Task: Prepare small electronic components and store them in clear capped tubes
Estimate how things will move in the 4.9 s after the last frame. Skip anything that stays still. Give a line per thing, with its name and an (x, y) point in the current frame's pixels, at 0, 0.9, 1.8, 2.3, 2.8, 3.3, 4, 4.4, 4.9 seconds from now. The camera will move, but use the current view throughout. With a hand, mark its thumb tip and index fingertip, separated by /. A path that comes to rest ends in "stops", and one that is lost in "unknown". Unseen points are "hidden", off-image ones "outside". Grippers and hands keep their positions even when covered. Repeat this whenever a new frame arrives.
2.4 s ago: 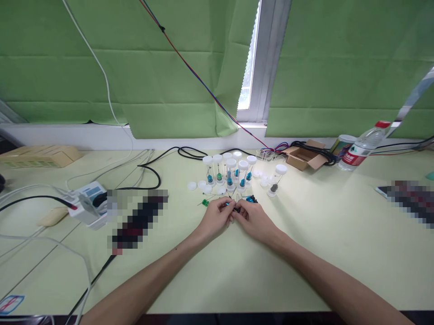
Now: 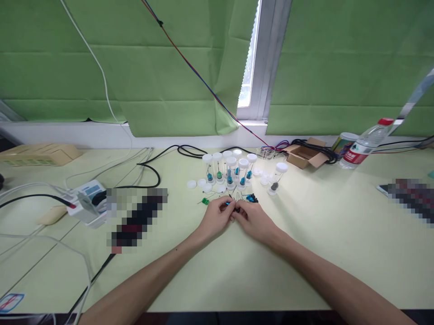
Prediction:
left hand: (237, 203)/(239, 211) (235, 198)/(235, 205) stops
right hand: (236, 213)/(236, 217) (234, 209)/(237, 208) (235, 207)/(234, 207) (235, 208)/(236, 212) (234, 208)/(233, 205) (235, 205)/(237, 214) (236, 206)/(238, 215) (234, 209)/(234, 206) (234, 206)/(234, 210)

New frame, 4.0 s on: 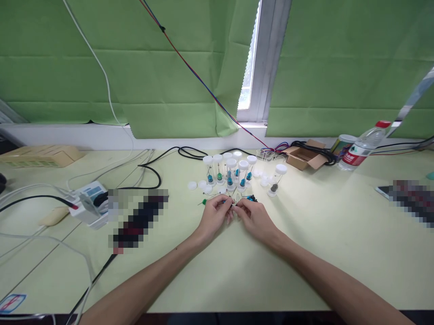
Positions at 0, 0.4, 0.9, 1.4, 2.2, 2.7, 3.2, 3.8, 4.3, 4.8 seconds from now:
right hand: (236, 207)/(238, 215) (234, 210)/(234, 207) (234, 207)/(235, 211) (236, 205)/(240, 219) (236, 205)/(236, 213) (234, 208)/(234, 211) (234, 207)/(237, 218) (232, 210)/(237, 219) (234, 209)/(240, 220) (234, 208)/(240, 220)

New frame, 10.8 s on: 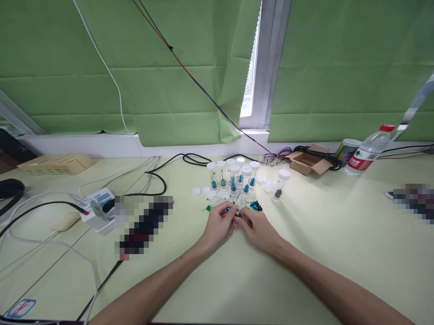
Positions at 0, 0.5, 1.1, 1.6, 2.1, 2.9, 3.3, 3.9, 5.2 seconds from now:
right hand: (239, 218)/(241, 226) (239, 215)/(242, 228) (239, 214)/(240, 222) (239, 214)/(241, 223) (239, 215)/(242, 224) (239, 214)/(241, 225) (239, 217)/(240, 226) (238, 218)/(240, 215) (240, 212)/(242, 224)

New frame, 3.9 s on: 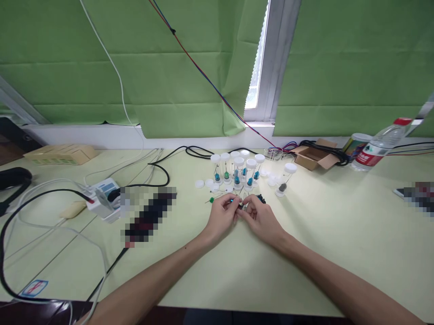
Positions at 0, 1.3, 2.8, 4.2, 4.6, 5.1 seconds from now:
right hand: (240, 210)/(243, 207) (243, 205)/(245, 216) (243, 205)/(247, 217) (242, 205)/(247, 218) (240, 211)/(243, 208) (241, 206)/(242, 212)

